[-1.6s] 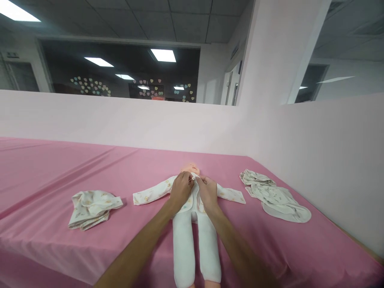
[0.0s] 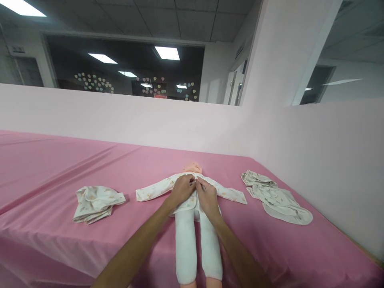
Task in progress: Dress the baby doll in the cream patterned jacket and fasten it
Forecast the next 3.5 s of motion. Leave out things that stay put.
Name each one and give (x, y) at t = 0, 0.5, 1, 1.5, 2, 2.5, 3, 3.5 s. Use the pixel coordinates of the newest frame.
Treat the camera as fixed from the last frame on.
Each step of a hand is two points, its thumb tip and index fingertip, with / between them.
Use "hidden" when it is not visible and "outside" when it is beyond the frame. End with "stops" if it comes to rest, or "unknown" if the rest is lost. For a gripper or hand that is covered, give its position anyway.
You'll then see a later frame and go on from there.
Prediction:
cream patterned baby jacket: (193, 196) (194, 196) (197, 190) (198, 184) stops
left hand: (195, 181)/(194, 186) (197, 177)/(194, 183) (193, 183)/(193, 183) (189, 186)/(189, 189) (187, 186)/(188, 189) (193, 184)/(194, 188) (196, 188)/(198, 193) (192, 194)/(193, 198)
right hand: (198, 181)/(192, 180) (199, 180)/(196, 176) (202, 189)/(201, 184) (206, 188)/(203, 191) (207, 196)/(203, 196) (208, 189)/(205, 189) (203, 186)/(199, 184) (200, 194)/(195, 186)

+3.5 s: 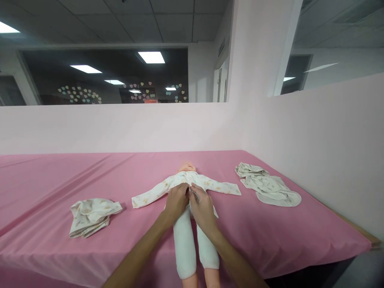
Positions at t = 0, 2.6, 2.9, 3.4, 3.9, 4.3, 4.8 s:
cream patterned baby pants: (93, 216) (83, 214) (123, 208) (168, 221) (168, 212) (137, 233) (164, 248)
left hand: (186, 193)/(187, 196) (86, 215)/(78, 225) (126, 198)/(124, 195) (167, 215)/(167, 212) (167, 206)/(172, 199) (156, 166)/(154, 169) (155, 202)/(153, 200)
right hand: (193, 192)/(187, 185) (204, 183)/(202, 179) (167, 218)/(160, 199) (183, 204)/(173, 204) (184, 159)/(178, 158) (168, 184)/(174, 142) (166, 202)/(172, 195)

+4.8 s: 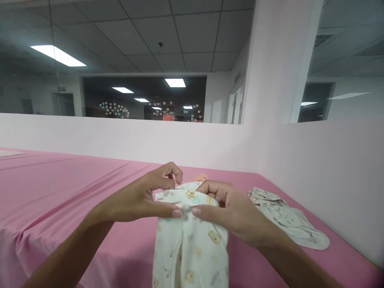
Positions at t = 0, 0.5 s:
cream patterned baby pants: (191, 240) (195, 255)
left hand: (180, 208)/(177, 206) (187, 213)/(191, 223)
right hand: (191, 208)/(192, 205) (208, 225)/(202, 247)

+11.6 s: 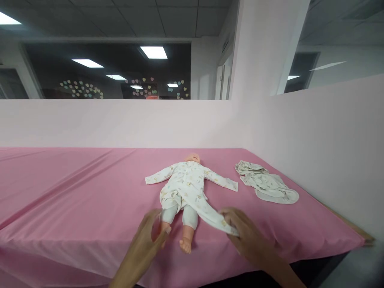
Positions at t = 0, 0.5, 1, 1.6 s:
cream patterned baby pants: (191, 200) (200, 217) (196, 217) (196, 222)
right hand: (231, 227)/(224, 225) (206, 207)/(204, 207) unknown

